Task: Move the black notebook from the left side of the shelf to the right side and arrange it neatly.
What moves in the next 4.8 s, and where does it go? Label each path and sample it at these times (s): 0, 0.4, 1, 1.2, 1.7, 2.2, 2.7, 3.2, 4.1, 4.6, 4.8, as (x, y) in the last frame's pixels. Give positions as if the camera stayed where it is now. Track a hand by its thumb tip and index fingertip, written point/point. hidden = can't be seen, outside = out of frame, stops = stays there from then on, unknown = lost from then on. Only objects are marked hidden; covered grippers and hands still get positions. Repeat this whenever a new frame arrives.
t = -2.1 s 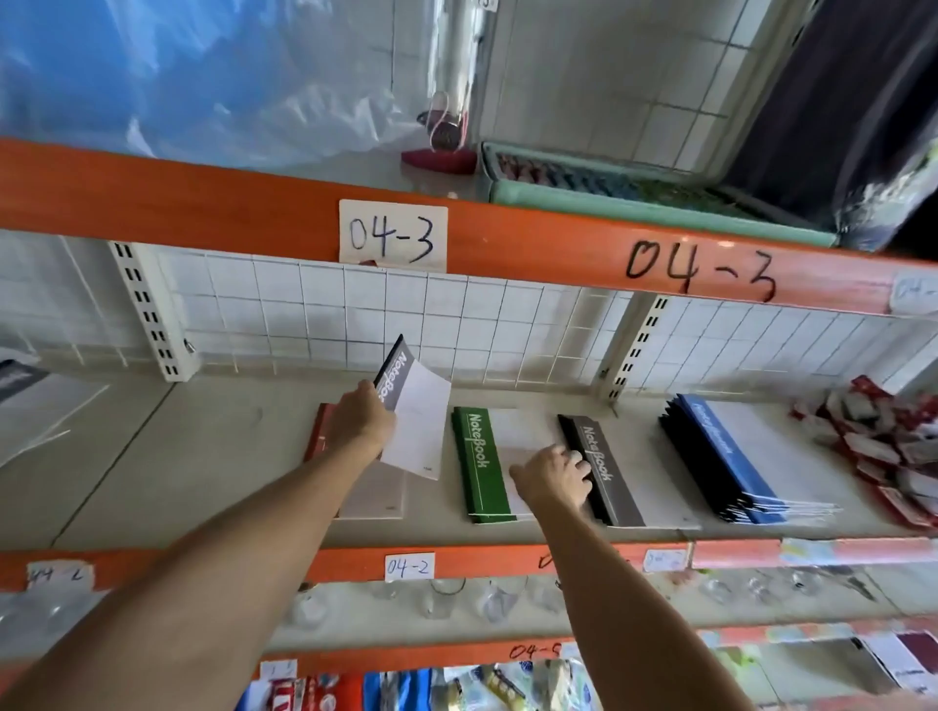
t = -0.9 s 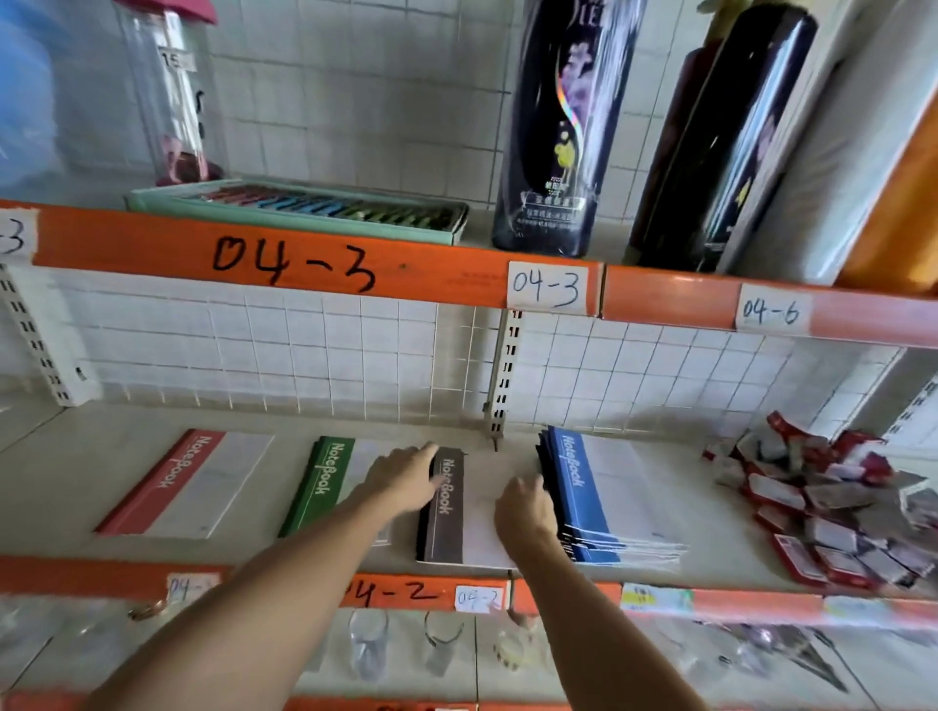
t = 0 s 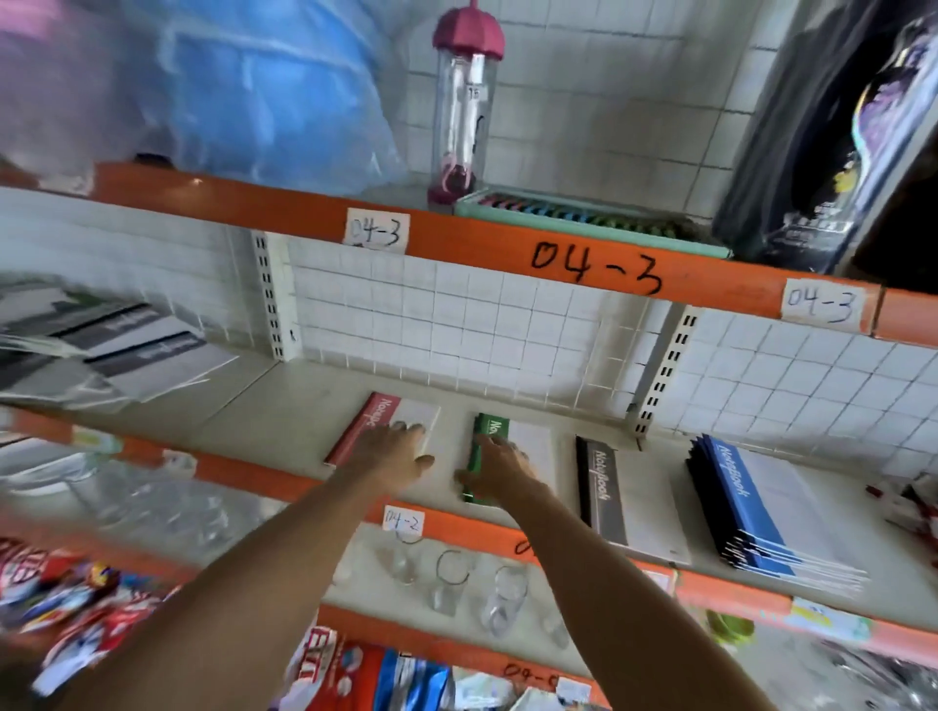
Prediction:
black and white notebook: (169, 367) (169, 367) (169, 367) (169, 367) (205, 375) (212, 384) (211, 386) (217, 389) (225, 389) (295, 421) (352, 446)
black and white notebook: (129, 331) (129, 331) (129, 331) (129, 331) (137, 346) (150, 352) (157, 356) (150, 350) (185, 346) (264, 373) (313, 397)
left hand: (432, 457)/(419, 434) (280, 445)/(271, 422) (126, 394)/(124, 378) (93, 371)/(92, 356) (105, 370)/(95, 369) (122, 371)/(111, 351) (121, 385)/(111, 342) (113, 367)/(95, 352) (124, 349)/(135, 339) (207, 371)/(220, 360) (262, 393)/(269, 385)
right hand: (457, 472)/(478, 435) (305, 466)/(337, 428) (156, 411)/(188, 386) (121, 393)/(143, 378) (148, 393)/(167, 383) (151, 386)/(202, 396) (146, 386)/(221, 390) (183, 387)/(219, 397) (197, 405)/(207, 397) (275, 442)/(285, 438) (336, 461)/(358, 458)

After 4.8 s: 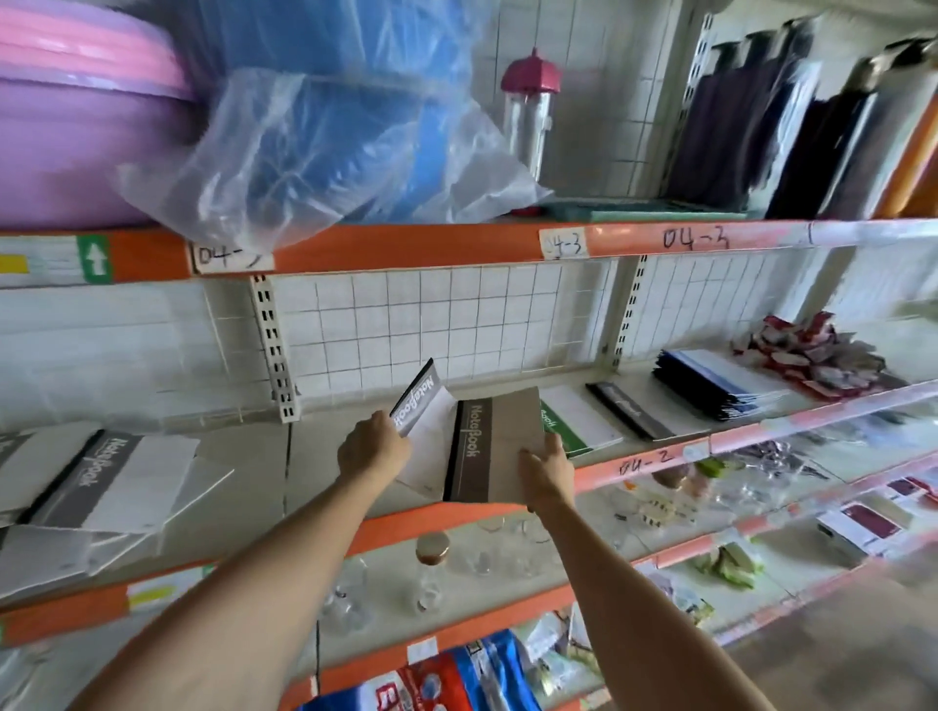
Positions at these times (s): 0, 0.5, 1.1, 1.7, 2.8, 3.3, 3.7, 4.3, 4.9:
black and white notebook: (495, 447) (578, 432) (646, 400) (648, 413) hidden hidden hidden hidden hidden
black and white notebook: (425, 425) (511, 413) (564, 396) (580, 382) (628, 416) (641, 406) stops
left hand: (393, 436)/(385, 429) (497, 416)/(489, 413) (554, 391)/(546, 390) (581, 376)/(573, 377) (637, 411)/(608, 397) (569, 434)/(534, 423) (439, 510)/(400, 501) (221, 528)/(182, 518) (66, 496)/(34, 484)
right hand: (525, 455)/(531, 447) (612, 444)/(610, 437) (675, 395)/(671, 385) (672, 396)/(671, 387) (662, 410)/(647, 391) (589, 438)/(576, 406) (478, 511)/(469, 466) (261, 518)/(271, 476) (99, 524)/(119, 495)

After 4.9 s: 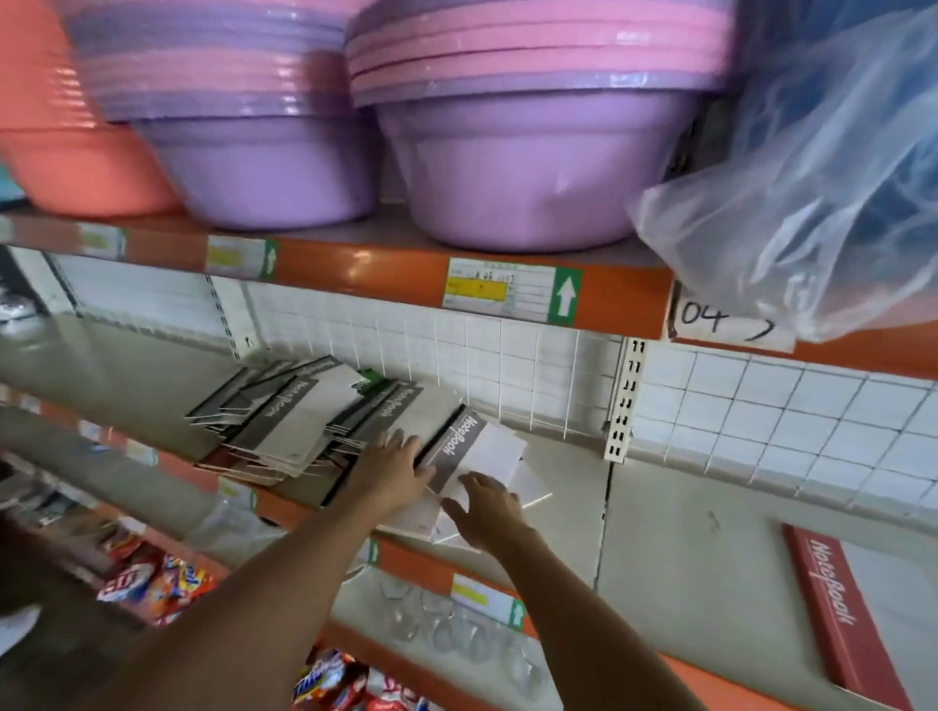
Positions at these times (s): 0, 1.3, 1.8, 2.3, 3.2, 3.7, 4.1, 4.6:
black and white notebook: (472, 456) (518, 497) (519, 500) (524, 498) (926, 697) outside outside outside
black and white notebook: hidden (506, 450) (514, 468) (513, 454) (748, 551) outside outside outside
left hand: (434, 462)/(418, 438) (452, 471)/(425, 423) (440, 470)/(426, 444) (435, 447)/(449, 436) (740, 569)/(715, 562) outside outside outside
right hand: (446, 497)/(462, 473) (472, 497)/(552, 513) (513, 502)/(543, 512) (536, 516)/(546, 501) outside outside outside outside

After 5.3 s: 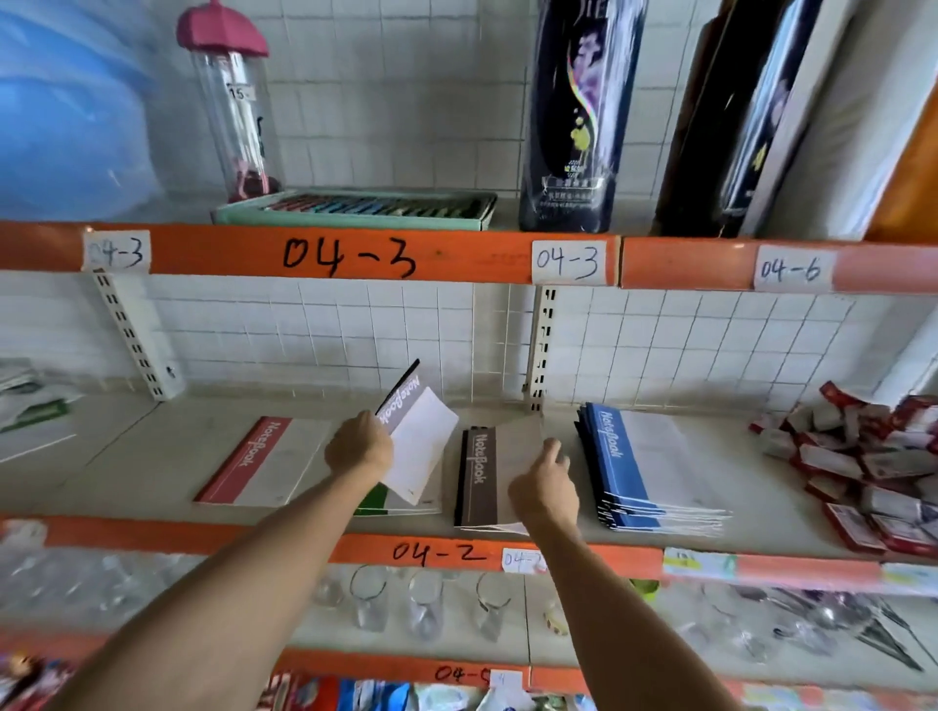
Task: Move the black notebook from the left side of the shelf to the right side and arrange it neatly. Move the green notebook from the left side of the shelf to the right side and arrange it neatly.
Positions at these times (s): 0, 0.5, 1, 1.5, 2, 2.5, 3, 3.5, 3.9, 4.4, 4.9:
black and white notebook: (500, 472) (478, 516) hidden hidden hidden hidden hidden hidden hidden hidden hidden
black and white notebook: (415, 432) (480, 459) (511, 479) (509, 469) stops
green and white notebook: (35, 427) (35, 427) (35, 427) (35, 427) (35, 427) (35, 427) (35, 427) (82, 435) (113, 452) (127, 449) (194, 464)
black and white notebook: hidden hidden hidden hidden hidden hidden outside outside outside (26, 429) (29, 429)
left hand: (365, 432)/(369, 440) (445, 447)/(440, 437) (479, 488)/(464, 482) (378, 486)/(369, 447) (113, 540)/(108, 516) outside outside outside outside (29, 447)/(11, 404) (29, 451)/outside
right hand: (534, 483)/(545, 450) (535, 491)/(535, 462) (536, 502)/(531, 478) (413, 508)/(426, 468) (146, 544)/(179, 502) (18, 506)/(48, 482) outside outside/(21, 464) (37, 467)/(74, 448) (58, 453)/(121, 453) (120, 466)/(204, 463)

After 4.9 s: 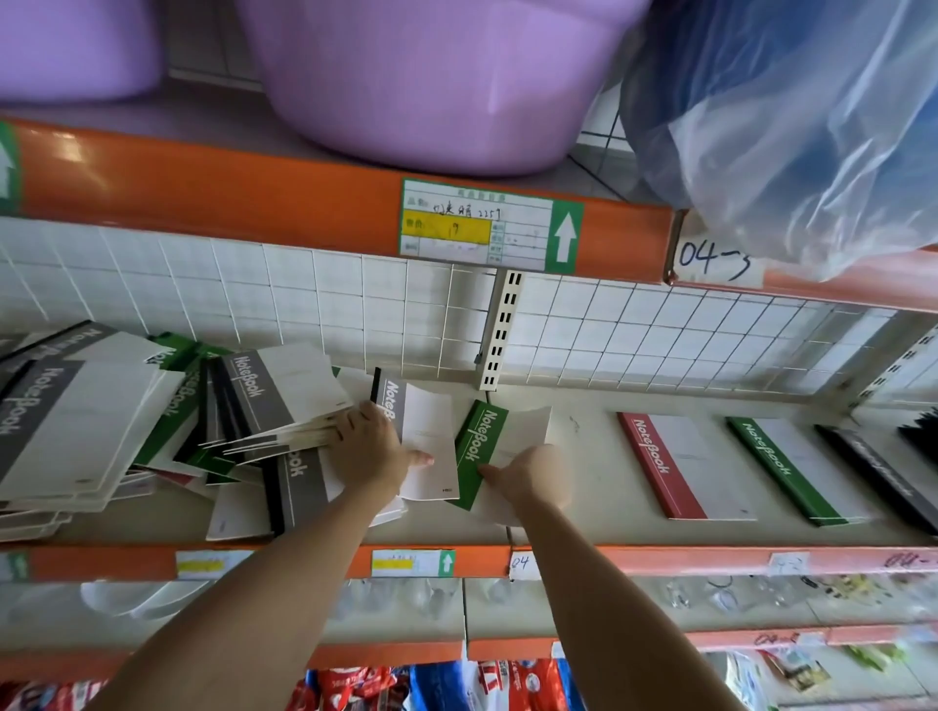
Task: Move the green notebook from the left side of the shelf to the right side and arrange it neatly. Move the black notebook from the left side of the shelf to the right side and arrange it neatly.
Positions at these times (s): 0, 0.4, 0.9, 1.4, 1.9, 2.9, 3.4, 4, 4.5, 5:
green and white notebook: (501, 457) (500, 455) (550, 469) (672, 505) (826, 552) outside outside (842, 459) (777, 472) (783, 460)
black and white notebook: (418, 435) (424, 435) (446, 436) (593, 456) (739, 511) (875, 475) (879, 484) (901, 483) stops
left hand: (434, 463)/(368, 422) (382, 440)/(384, 399) (408, 434)/(408, 420) (577, 459)/(559, 444) (752, 497)/(719, 500) (886, 456)/(862, 453) (904, 482)/(881, 483) (831, 459)/(804, 435) (780, 456)/(753, 431) (738, 469)/(702, 442)
right hand: (469, 468)/(531, 459) (520, 481)/(544, 443) (585, 494)/(595, 476) (736, 542)/(741, 521) (914, 602)/(910, 563) outside outside (925, 467)/(914, 449) (841, 477)/(826, 462) (754, 472)/(737, 431)

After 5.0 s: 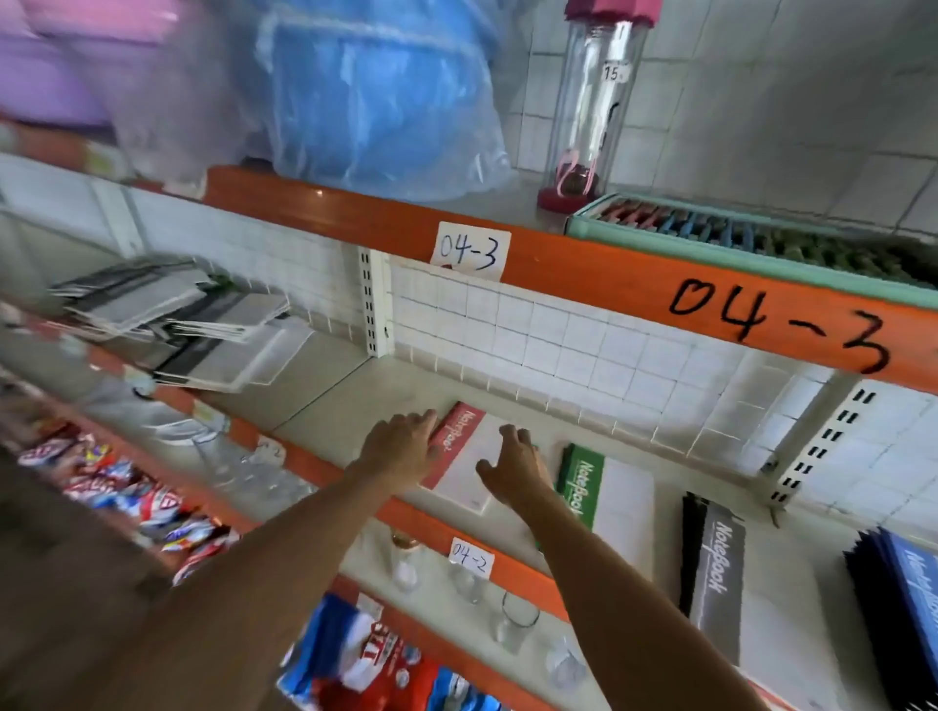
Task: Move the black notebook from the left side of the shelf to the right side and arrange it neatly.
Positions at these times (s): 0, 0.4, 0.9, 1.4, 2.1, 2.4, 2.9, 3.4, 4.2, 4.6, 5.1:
black and white notebook: (227, 359) (227, 359) (227, 359) (222, 358) (261, 340) (254, 348) (239, 378) (242, 419) (437, 568) (607, 574) (753, 589)
black and white notebook: (234, 309) (234, 309) (234, 309) (238, 310) (256, 334) (259, 339) (261, 353) (302, 383) (453, 481) (588, 503) (648, 498)
left hand: (444, 442)/(433, 412) (297, 427)/(286, 413) (154, 367)/(157, 347) (189, 331)/(196, 304) (213, 325)/(195, 300) (201, 338)/(196, 304) (189, 324)/(201, 310) (215, 364)/(235, 350) (376, 476)/(389, 460) (548, 464)/(535, 471) (603, 464)/(595, 468)
right hand: (479, 461)/(503, 429) (347, 440)/(375, 411) (188, 396)/(221, 375) (204, 352)/(253, 356) (244, 347)/(278, 360) (236, 361)/(265, 368) (215, 402)/(240, 400) (206, 454)/(250, 447) (420, 619)/(443, 605) (607, 628)/(618, 605) (786, 650)/(805, 632)

